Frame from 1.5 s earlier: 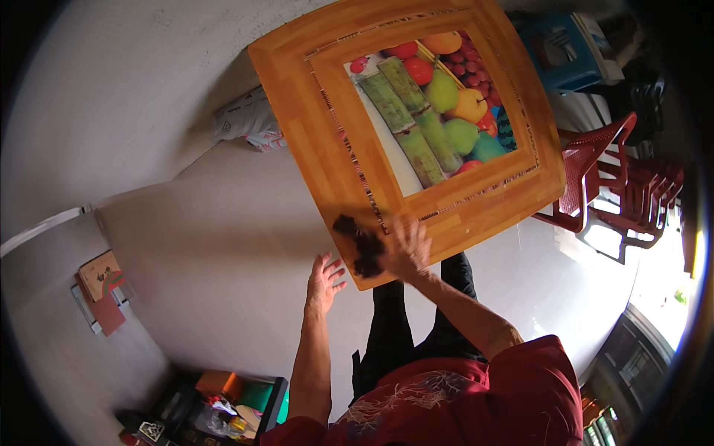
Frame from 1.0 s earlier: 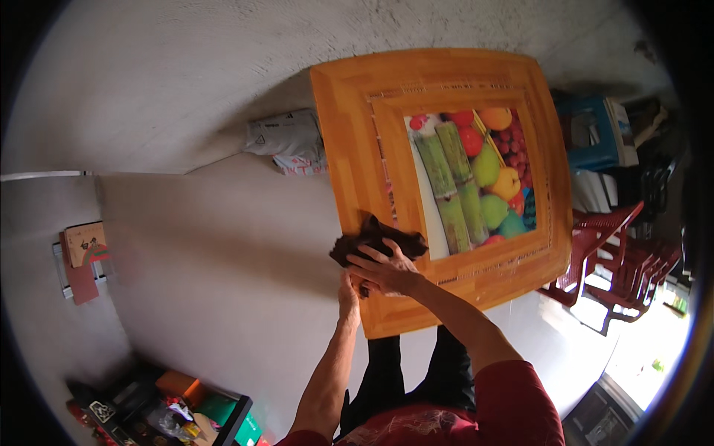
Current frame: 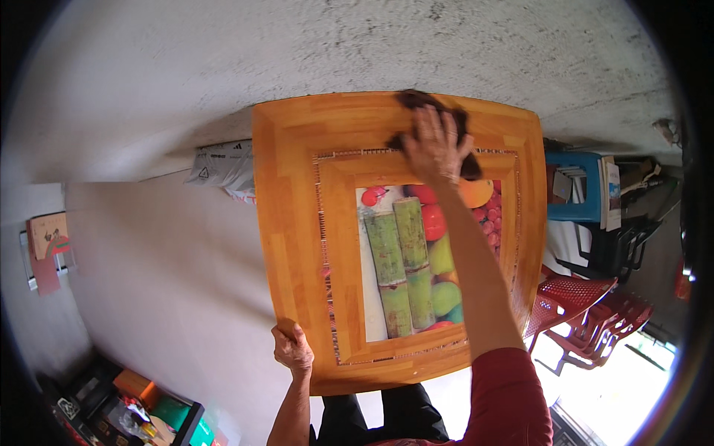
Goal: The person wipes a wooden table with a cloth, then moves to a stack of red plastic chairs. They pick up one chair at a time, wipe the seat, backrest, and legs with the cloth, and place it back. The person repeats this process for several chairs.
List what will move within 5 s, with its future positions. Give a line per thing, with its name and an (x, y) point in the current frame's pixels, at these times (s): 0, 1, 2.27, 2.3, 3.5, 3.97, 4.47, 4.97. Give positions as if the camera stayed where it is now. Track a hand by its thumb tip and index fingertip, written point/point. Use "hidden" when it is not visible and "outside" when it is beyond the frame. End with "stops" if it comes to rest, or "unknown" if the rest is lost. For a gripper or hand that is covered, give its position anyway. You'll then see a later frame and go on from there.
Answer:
dark brown cloth: (435, 132) (338, 261) (500, 318) (500, 316) (467, 420) (514, 413) (544, 386) hidden
red plastic armchair: (563, 303) (563, 303) (563, 303) (563, 303) (563, 303) (556, 295) (552, 291) (564, 306)
left hand: (298, 322)/(284, 326) (262, 315)/(280, 312) (472, 341)/(476, 315) (474, 339)/(475, 314) (506, 351)/(501, 327) (510, 333)/(496, 315) (515, 326)/(509, 314) (541, 356)/(533, 350)
right hand: (409, 137)/(423, 112) (316, 288)/(312, 269) (500, 318)/(499, 317) (499, 319)/(497, 316) (476, 414)/(475, 414) (521, 407)/(518, 405) (549, 386)/(550, 383) (574, 357)/(575, 359)

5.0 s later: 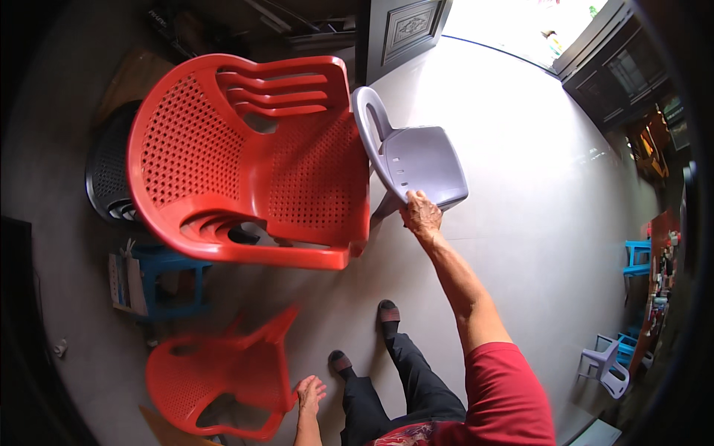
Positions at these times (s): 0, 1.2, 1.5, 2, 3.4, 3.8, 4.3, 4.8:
dark brown cloth: hidden hidden (468, 402) (463, 423) (364, 86) (339, 84) (341, 85) (365, 99)
small lavender plastic chair: (411, 165) (476, 350) (481, 367) (461, 380) (412, 267) stops
left hand: (316, 378)/(312, 375) (311, 393)/(307, 389) (339, 390)/(335, 383) (294, 398)/(290, 392) (295, 261)/(293, 258) (287, 272)/(285, 269) (269, 276)/(252, 280) (226, 272)/(225, 267)
right hand: (399, 210)/(410, 200) (522, 394)/(522, 396) (434, 406)/(446, 398) (440, 429)/(444, 428) (356, 88)/(364, 80) (331, 86)/(334, 81) (330, 87)/(335, 80) (332, 96)/(341, 81)

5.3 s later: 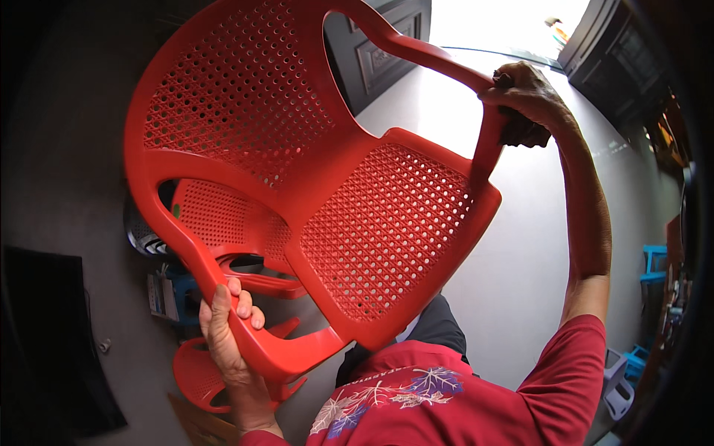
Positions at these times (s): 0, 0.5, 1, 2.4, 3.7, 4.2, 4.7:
dark brown cloth: (519, 120) (516, 167) (520, 177) (382, 278) (362, 258) (391, 138) (309, 243)
left hand: (218, 286)/(224, 276) (235, 281)/(230, 275) (253, 294)/(249, 293) (319, 314)/(305, 318) (325, 325)/(306, 338) (330, 338)/(310, 351) (327, 330)/(308, 343)
right hand: (484, 98)/(490, 91) (498, 152)/(507, 148) (503, 160)/(511, 153) (363, 305)/(370, 297) (367, 279)/(356, 271) (389, 152)/(400, 133) (322, 265)/(305, 252)

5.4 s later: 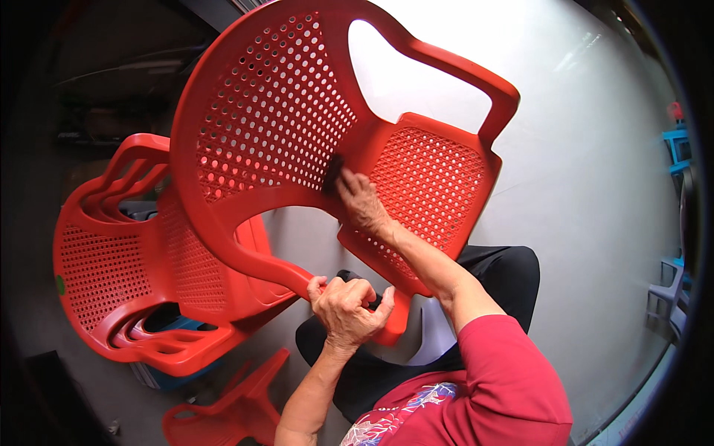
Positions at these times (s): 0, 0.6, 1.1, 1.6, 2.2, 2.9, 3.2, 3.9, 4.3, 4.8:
dark brown cloth: (334, 174) (409, 252) (507, 156) (438, 272) (439, 218) (372, 133) (360, 230) (375, 328) (363, 314) (336, 305)
red plastic armchair: (351, 165) (372, 165) (383, 163) (379, 172) (378, 170) (359, 165) (367, 169) (376, 185) (369, 183) (350, 184)
left hand: (387, 289)/(368, 306) (369, 273)/(353, 291) (367, 274)/(351, 293) (366, 268)/(350, 287) (372, 276)/(356, 294) (374, 289)/(363, 305) (374, 281)/(361, 298) (358, 278)/(360, 264) (344, 292)/(351, 251) (260, 308)/(277, 279)
right hand: (352, 199)/(340, 177) (422, 268)/(416, 252) (499, 171)/(505, 163) (422, 282)/(435, 270) (455, 213)/(455, 192) (368, 165)/(359, 149) (348, 248)/(338, 241) (374, 335)/(366, 326) (370, 327)/(369, 306) (349, 319)/(323, 307)

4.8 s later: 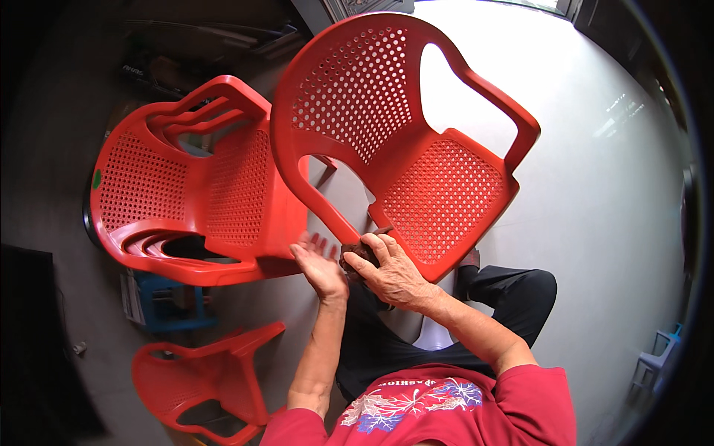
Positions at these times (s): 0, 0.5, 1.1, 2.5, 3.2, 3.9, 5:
dark brown cloth: (359, 256) (314, 210) (324, 52) (425, 38) (379, 72) (350, 120) (340, 111)
left hand: (290, 247)/(311, 230) (374, 251)/(372, 248) (412, 284)/(401, 267) (290, 148)/(283, 157) (281, 157)/(285, 168) (276, 159)/(281, 168) (278, 158)/(279, 164)
right hand: (366, 274)/(349, 253) (314, 217)/(300, 209) (324, 40)/(327, 28) (395, 54)/(409, 36) (378, 90)/(391, 66) (334, 145)/(347, 121) (335, 140)/(344, 114)

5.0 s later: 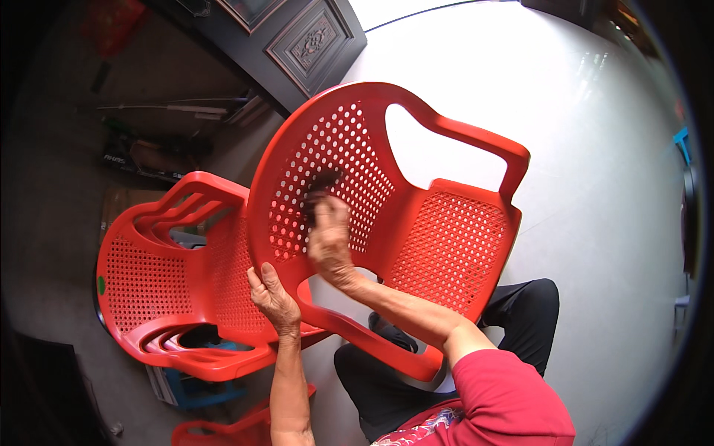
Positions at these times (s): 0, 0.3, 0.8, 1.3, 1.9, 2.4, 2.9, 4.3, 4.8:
dark brown cloth: (319, 194) (315, 120) (408, 204) (337, 231) (357, 323) (366, 346) (382, 355) (462, 135) (495, 167)
red plastic armchair: (390, 223) (395, 220) (386, 223) (391, 234) (394, 241) (393, 242) (399, 240) (413, 239) (411, 241)
left hand: (266, 263)/(270, 263) (272, 264)/(271, 261) (270, 266)/(274, 267) (261, 264)/(275, 271) (260, 256)/(277, 239) (256, 259)/(278, 244) (258, 276)/(276, 262) (276, 226)/(260, 213) (284, 227)/(274, 211)
right hand: (321, 226)/(324, 197) (334, 138)/(333, 110) (416, 207)/(417, 195) (337, 256)/(333, 233) (376, 343)/(373, 329) (380, 357)/(365, 328) (408, 365)/(396, 342) (449, 153)/(452, 122) (475, 134)/(485, 134)

